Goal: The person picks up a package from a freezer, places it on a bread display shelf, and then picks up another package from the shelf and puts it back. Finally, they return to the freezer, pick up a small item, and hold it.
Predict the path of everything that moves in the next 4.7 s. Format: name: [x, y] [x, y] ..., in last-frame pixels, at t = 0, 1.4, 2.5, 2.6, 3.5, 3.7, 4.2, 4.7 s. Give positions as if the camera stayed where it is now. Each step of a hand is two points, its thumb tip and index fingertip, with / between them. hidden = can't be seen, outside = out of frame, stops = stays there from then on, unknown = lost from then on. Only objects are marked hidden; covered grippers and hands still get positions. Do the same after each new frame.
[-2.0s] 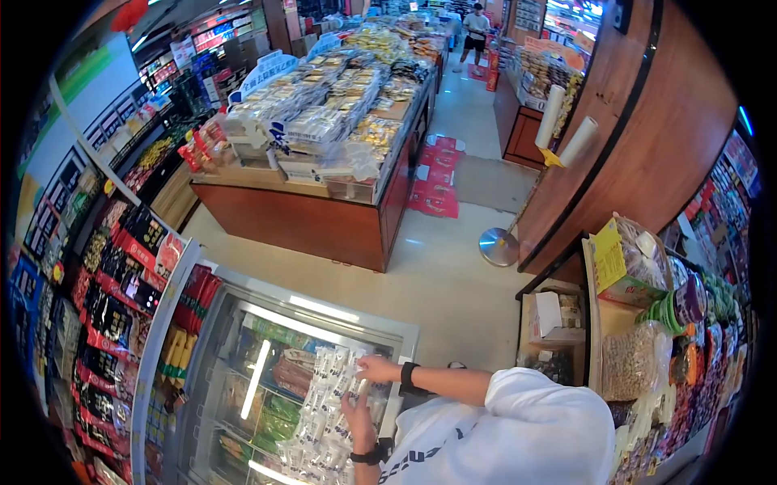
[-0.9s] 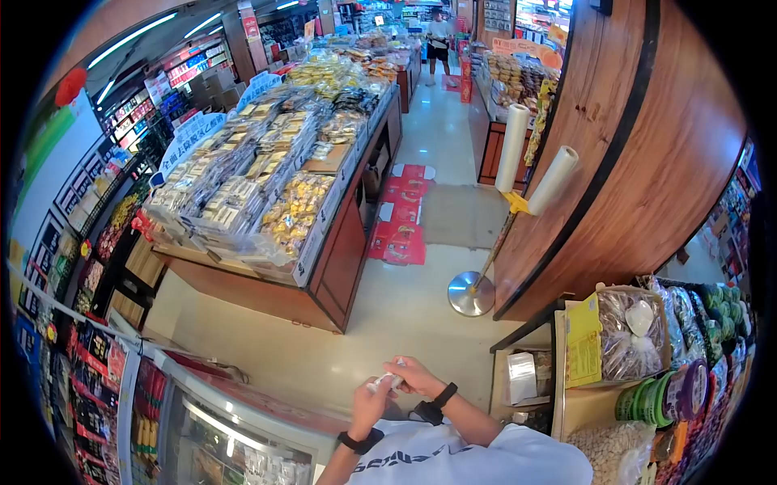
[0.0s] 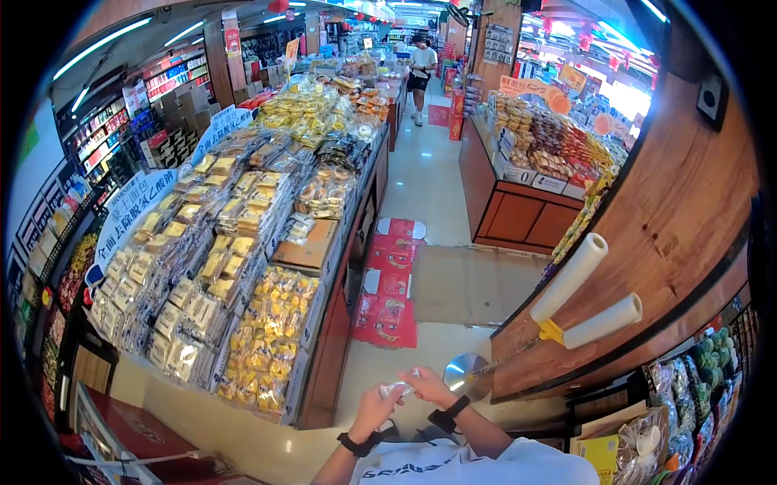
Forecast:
small white wrapped bread packet: [396, 389] [335, 222] [326, 220] stops
left hand: [400, 384]/[398, 392] [335, 222]/[337, 225] [322, 217]/[320, 220] [331, 214]/[331, 217] [399, 267]/[392, 268] [387, 289]/[381, 290] [361, 383]/[359, 379] [378, 437]/[375, 428]
right hand: [402, 372]/[406, 381] [345, 222]/[346, 224] [340, 214]/[342, 218] [348, 214]/[349, 217] [396, 276]/[394, 272] [383, 300]/[381, 295] [357, 397]/[351, 392] [372, 451]/[369, 447]

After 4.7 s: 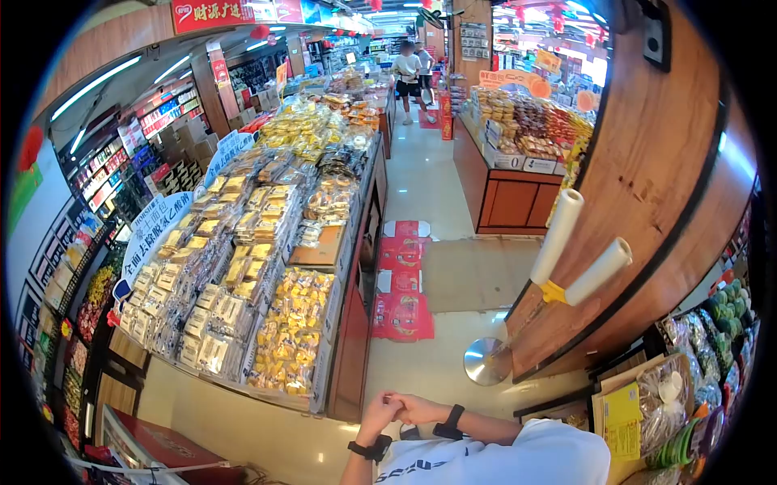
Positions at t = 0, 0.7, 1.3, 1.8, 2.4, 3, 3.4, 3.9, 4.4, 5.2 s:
small white wrapped bread packet: hidden hidden hidden hidden outside outside outside outside [515, 481] [395, 328]
left hand: [400, 400]/[397, 393] outside outside outside outside outside outside outside [519, 479]/outside [393, 321]/[392, 331]
right hand: [395, 413]/[392, 409] outside outside outside outside outside outside outside [521, 459]/[520, 465] [407, 313]/[410, 319]

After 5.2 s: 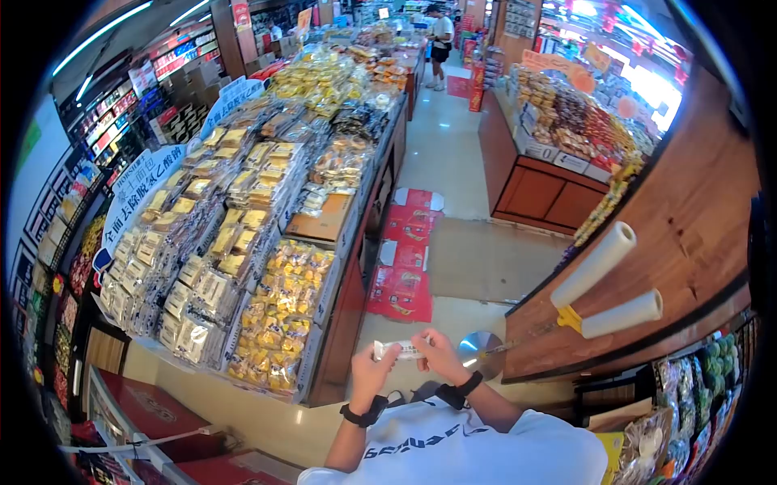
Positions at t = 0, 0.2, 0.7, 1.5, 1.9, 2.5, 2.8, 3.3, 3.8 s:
small white wrapped bread packet: [397, 350] [371, 319] [330, 233] [304, 219] [304, 219] [304, 219] [304, 219] [304, 219] hidden
left hand: [396, 344]/[393, 352] [360, 304]/[361, 314] [334, 230]/[338, 235] [312, 218]/[312, 221] [313, 220]/[313, 223] [349, 289]/[350, 289] [365, 328]/[375, 331] [401, 397]/[414, 401] outside
right hand: [415, 335]/[416, 341] [384, 318]/[385, 317] [340, 233]/[340, 235] [313, 219]/[313, 219] [313, 221]/[314, 219] [335, 288]/[335, 301] [352, 333]/[358, 344] [393, 393]/[399, 404] outside

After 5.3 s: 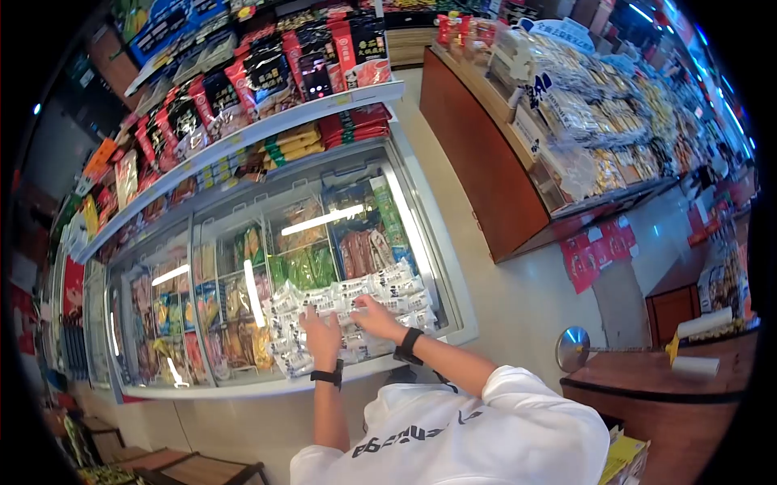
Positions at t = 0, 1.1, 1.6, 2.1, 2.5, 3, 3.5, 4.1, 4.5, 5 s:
small white wrapped bread packet: [336, 308] [483, 333] [584, 346] [603, 329] [638, 272] [640, 216] [635, 181] [617, 160] stops
left hand: [334, 312]/[314, 305] [484, 327]/[473, 326] [587, 345]/[577, 352] [610, 323]/[600, 327] [643, 259]/[634, 264] [640, 213]/[636, 215] [636, 184]/[634, 185] [622, 163]/[619, 163] [632, 162]/[627, 161] [636, 173]/[633, 172]
right hand: [353, 310]/[358, 298] [494, 334]/[488, 335] [591, 349]/[587, 350] [607, 334]/[604, 335] [639, 277]/[635, 281] [642, 227]/[639, 227] [639, 190]/[637, 188] [621, 169]/[618, 168] [619, 165]/[618, 167] [630, 178]/[627, 175]

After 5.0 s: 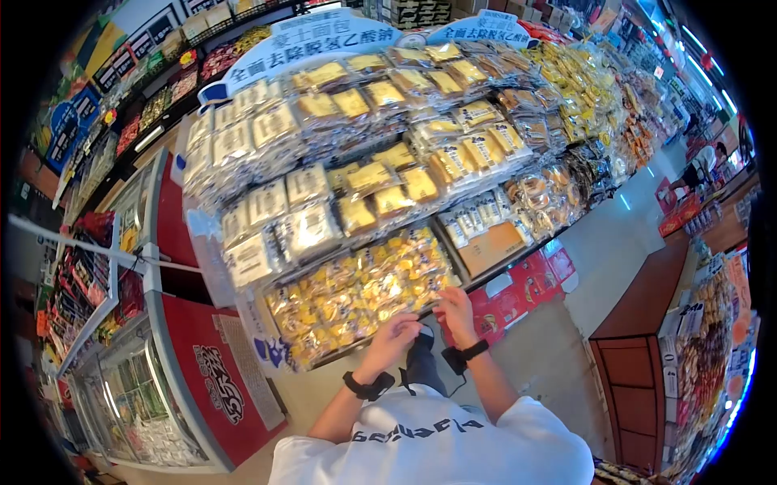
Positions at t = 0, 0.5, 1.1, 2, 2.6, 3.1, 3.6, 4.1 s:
small white wrapped bread packet: hidden hidden hidden [174, 481] [173, 458] [176, 461] outside outside
left hand: [413, 324]/[416, 314] [329, 425]/[332, 416] outside/[285, 480] outside [176, 461]/[171, 450] [176, 464]/[177, 460] [196, 481]/[194, 474] outside
right hand: [440, 299]/[445, 286] [339, 417]/[335, 405] [287, 481]/[283, 472] outside [177, 462]/[182, 453] [182, 462]/[186, 459] outside outside

